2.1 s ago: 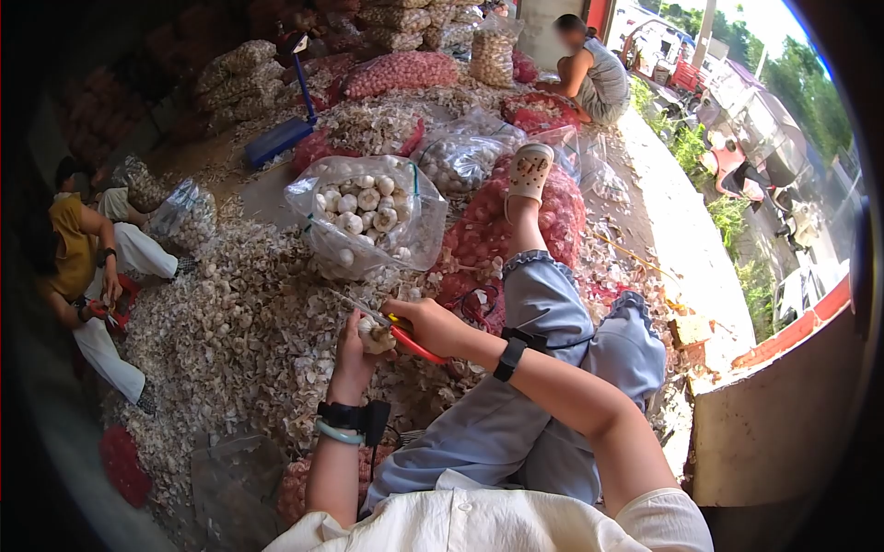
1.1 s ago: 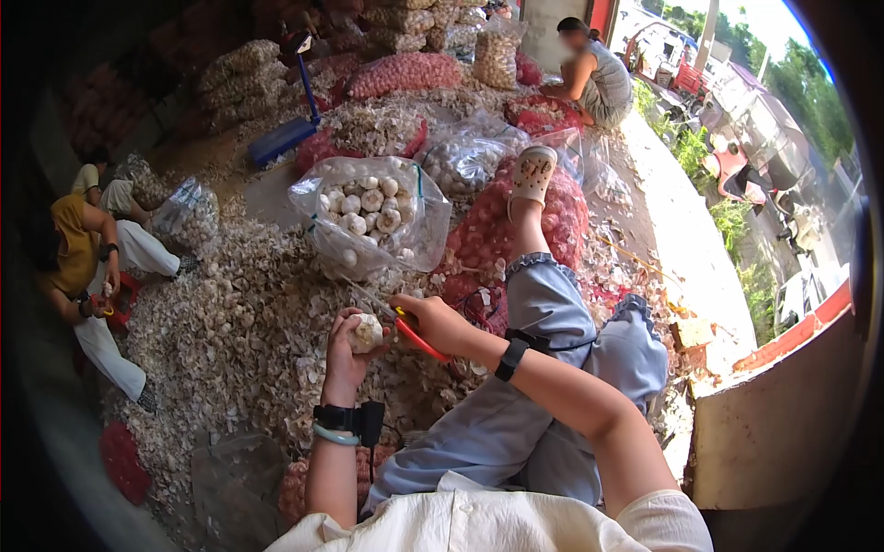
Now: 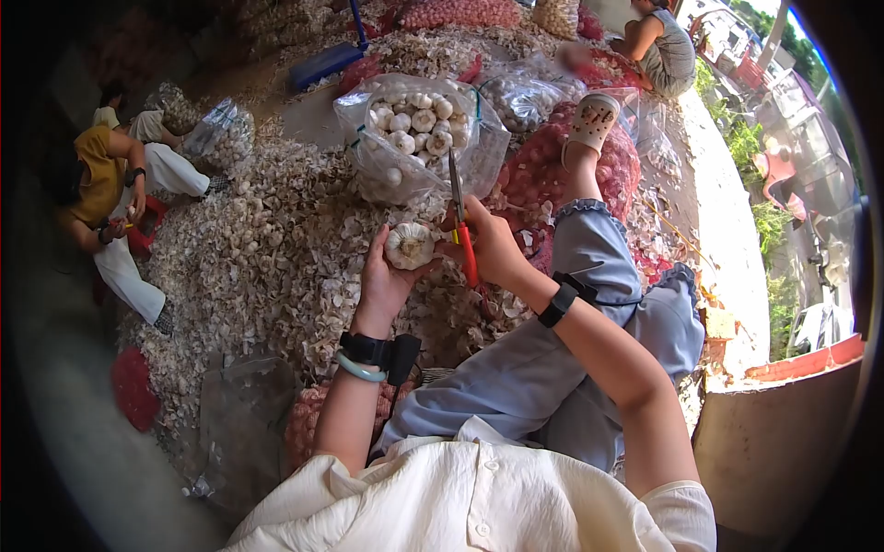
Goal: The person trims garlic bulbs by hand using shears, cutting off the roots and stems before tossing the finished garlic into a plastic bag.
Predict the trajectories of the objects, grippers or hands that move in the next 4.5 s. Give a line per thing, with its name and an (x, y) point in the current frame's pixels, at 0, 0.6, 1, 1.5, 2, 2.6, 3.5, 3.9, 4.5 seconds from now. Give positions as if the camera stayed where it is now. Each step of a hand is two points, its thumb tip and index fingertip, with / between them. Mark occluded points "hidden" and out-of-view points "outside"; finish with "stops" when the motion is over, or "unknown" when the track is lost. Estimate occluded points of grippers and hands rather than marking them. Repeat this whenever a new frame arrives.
red and yellow handled shears: (461, 228) (459, 236) (464, 239) (451, 240) (450, 251) (454, 238) (433, 257) (444, 237) (442, 232)
white garlic bulb: (409, 246) (425, 260) (432, 261) (390, 245) (389, 249) (382, 242) (371, 248) (372, 246) (409, 256)
left hand: (380, 226)/(414, 221) (393, 239)/(427, 227) (397, 245)/(429, 229) (353, 241)/(386, 222) (363, 244)/(382, 232) (360, 234)/(383, 227) (334, 243)/(369, 237) (337, 244)/(377, 232) (421, 255)/(410, 239)
right hand: (442, 249)/(456, 212) (449, 249)/(452, 214) (460, 250)/(458, 216) (457, 259)/(452, 220) (457, 266)/(451, 240) (434, 284)/(451, 224) (429, 277)/(441, 245) (426, 254)/(448, 241) (443, 250)/(441, 212)

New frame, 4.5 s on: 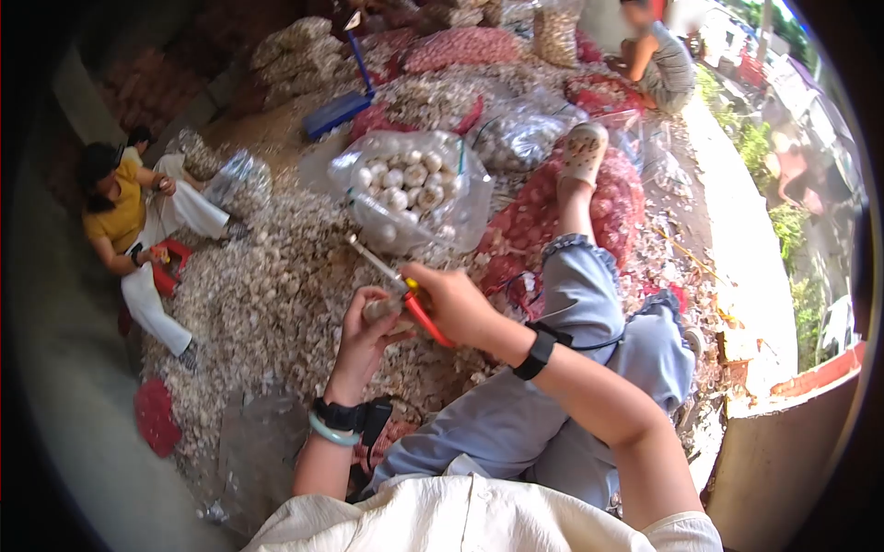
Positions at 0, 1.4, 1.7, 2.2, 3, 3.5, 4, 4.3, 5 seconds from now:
red and yellow handled shears: (407, 290) (424, 264) (417, 275) (415, 278) (425, 275) (426, 273) (485, 208) (530, 184) (539, 179)
white garlic bulb: (383, 312) (376, 318) (369, 316) (383, 316) (387, 328) (384, 314) (424, 211) hidden hidden
left hand: (392, 311)/(385, 296) (368, 317)/(368, 299) (355, 312)/(357, 298) (371, 314)/(371, 289) (359, 298)/(368, 300) (364, 291)/(375, 291) (422, 192)/(429, 196) (379, 162)/(378, 145) (376, 180)/(377, 171)
right hand: (410, 306)/(405, 272) (422, 299)/(416, 259) (403, 316)/(408, 274) (402, 322)/(410, 274) (432, 295)/(430, 269) (433, 292)/(432, 270) (458, 239)/(467, 210) (502, 205)/(511, 183) (511, 195)/(520, 179)

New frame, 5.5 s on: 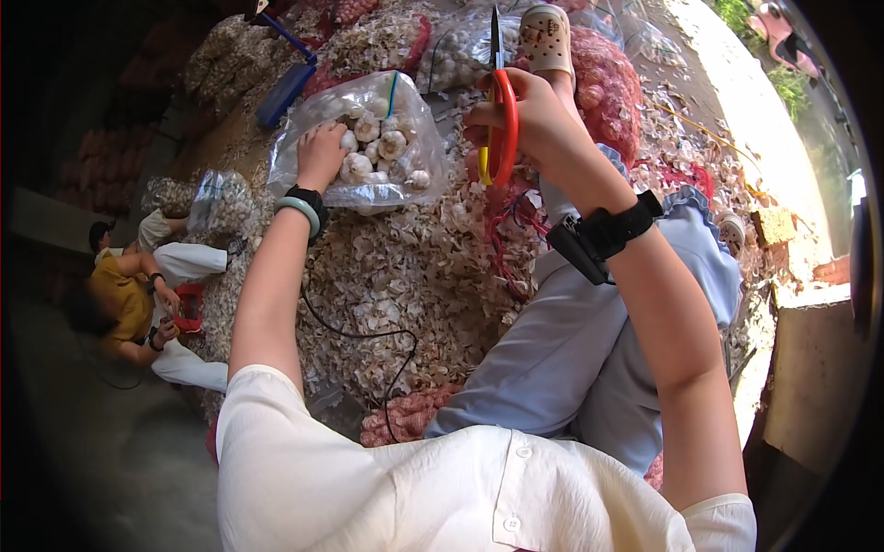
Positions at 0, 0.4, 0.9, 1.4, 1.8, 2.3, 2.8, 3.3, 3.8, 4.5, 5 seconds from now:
red and yellow handled shears: (499, 83) (530, 53) (763, 79) (802, 179) (797, 182) (748, 159) (473, 221) (426, 267) (429, 279) (418, 281) (428, 289)
tan-skinned garlic bulb: hidden hidden hidden hidden hidden (462, 255) (425, 280) (379, 293) (369, 296) (358, 297) (358, 299)
left hand: (340, 146)/(343, 129) (404, 178)/(408, 170) (525, 250)/(523, 238) (487, 205)/(481, 197) (500, 192)/(496, 186) (456, 232)/(466, 237) (409, 271)/(415, 258) (351, 280)/(362, 268) (385, 297)/(333, 263) (336, 294)/(346, 272) (321, 294)/(342, 278)
right hand: (466, 116)/(477, 88) (515, 54)/(508, 35) (799, 103)/(769, 71) (816, 167)/(798, 141) (820, 191)/(807, 166) (748, 164)/(749, 127) (446, 278)/(471, 228) (434, 319)/(418, 250) (436, 309)/(423, 262) (421, 328)/(415, 271) (441, 316)/(420, 274)

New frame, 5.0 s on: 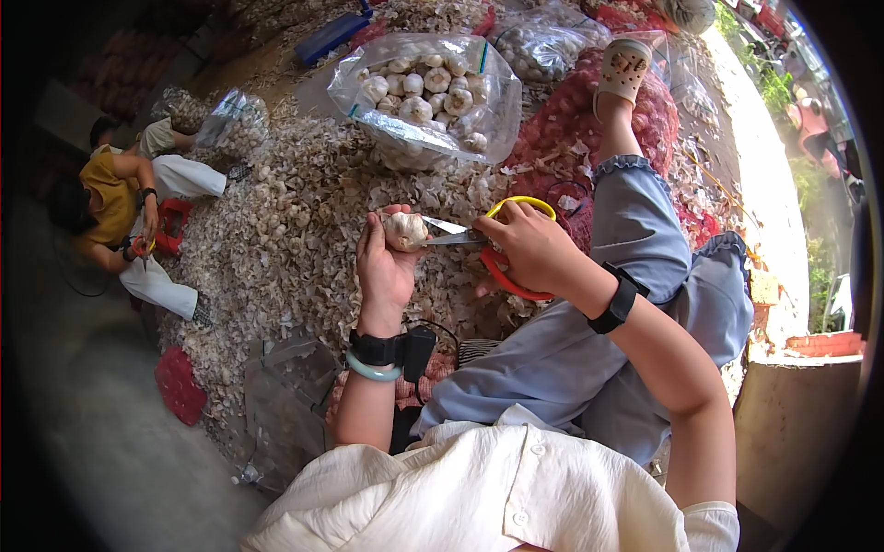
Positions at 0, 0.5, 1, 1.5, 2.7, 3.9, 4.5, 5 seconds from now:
red and yellow handled shears: (483, 237) (486, 228) (492, 212) (493, 202) (486, 227) (489, 218) (505, 191) (510, 189)
tan-skinned garlic bulb: (403, 232) (392, 221) (382, 246) (385, 242) (403, 202) (422, 222) (465, 240) (443, 236)
left hand: (366, 216)/(392, 206) (374, 218)/(382, 201) (363, 258)/(369, 221) (340, 232)/(363, 207) (368, 207)/(376, 190) (396, 212)/(398, 208) (433, 202)/(468, 201) (418, 208)/(437, 200)
right hand: (489, 268)/(479, 221) (489, 249)/(487, 214) (471, 253)/(488, 193) (470, 255)/(489, 185) (469, 273)/(483, 222) (463, 268)/(485, 199) (474, 239)/(479, 187) (486, 228)/(497, 178)

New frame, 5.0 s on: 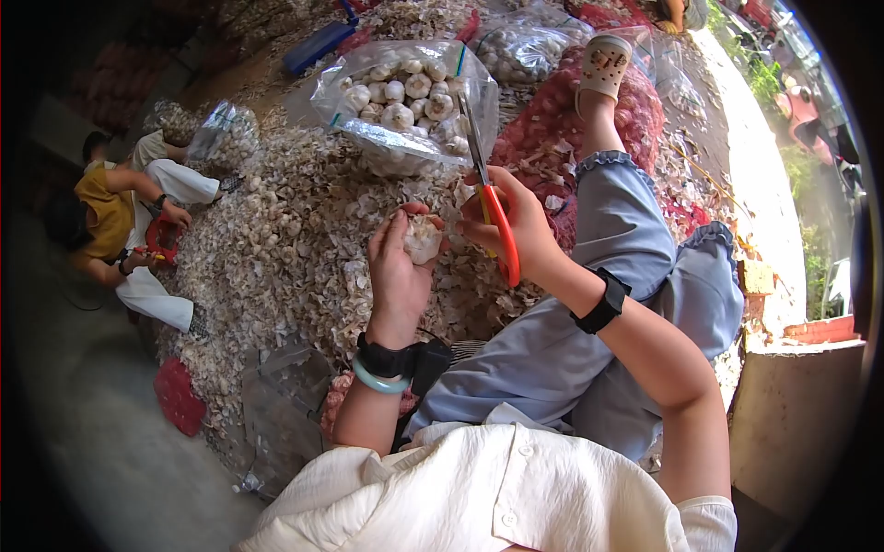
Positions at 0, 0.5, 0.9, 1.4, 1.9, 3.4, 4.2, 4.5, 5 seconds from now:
tan-skinned garlic bulb: (421, 239) (406, 232) (409, 242) (410, 238) (415, 235) (402, 244) (401, 264) (390, 253) (394, 247)
left hand: (396, 211)/(415, 204) (380, 209)/(406, 210) (399, 217)/(408, 215) (405, 226)/(410, 214) (431, 239)/(414, 212) (413, 234)/(411, 230) (384, 230)/(372, 220) (401, 241)/(367, 230) (369, 224)/(381, 207)

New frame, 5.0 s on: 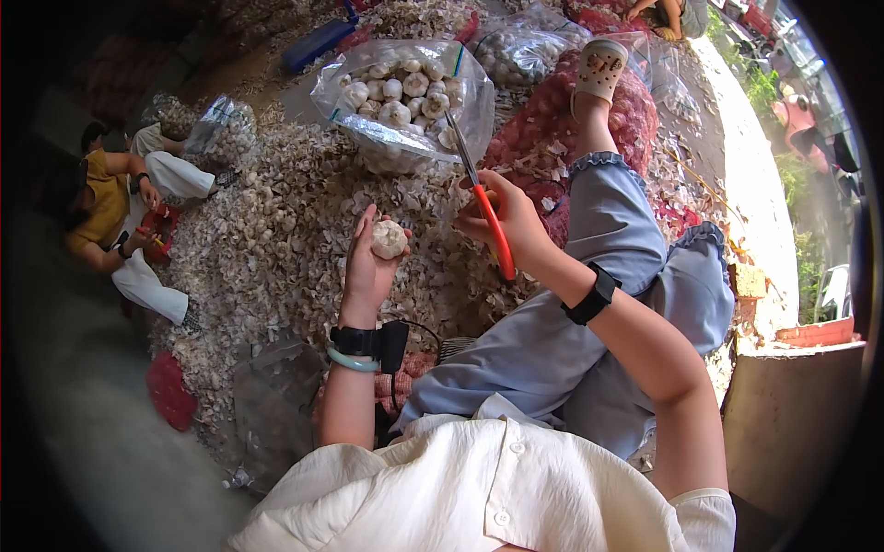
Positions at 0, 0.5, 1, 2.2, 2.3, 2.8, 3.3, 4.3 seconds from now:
tan-skinned garlic bulb: (388, 240) (389, 240) (388, 245) (406, 245) (411, 248) (417, 246) (397, 242) (411, 245)
left hand: (365, 217)/(377, 202) (385, 229)/(385, 217) (360, 220)/(387, 221) (381, 216)/(410, 227) (385, 216)/(412, 227) (400, 229)/(405, 230) (387, 228)/(393, 219) (388, 225)/(413, 224)

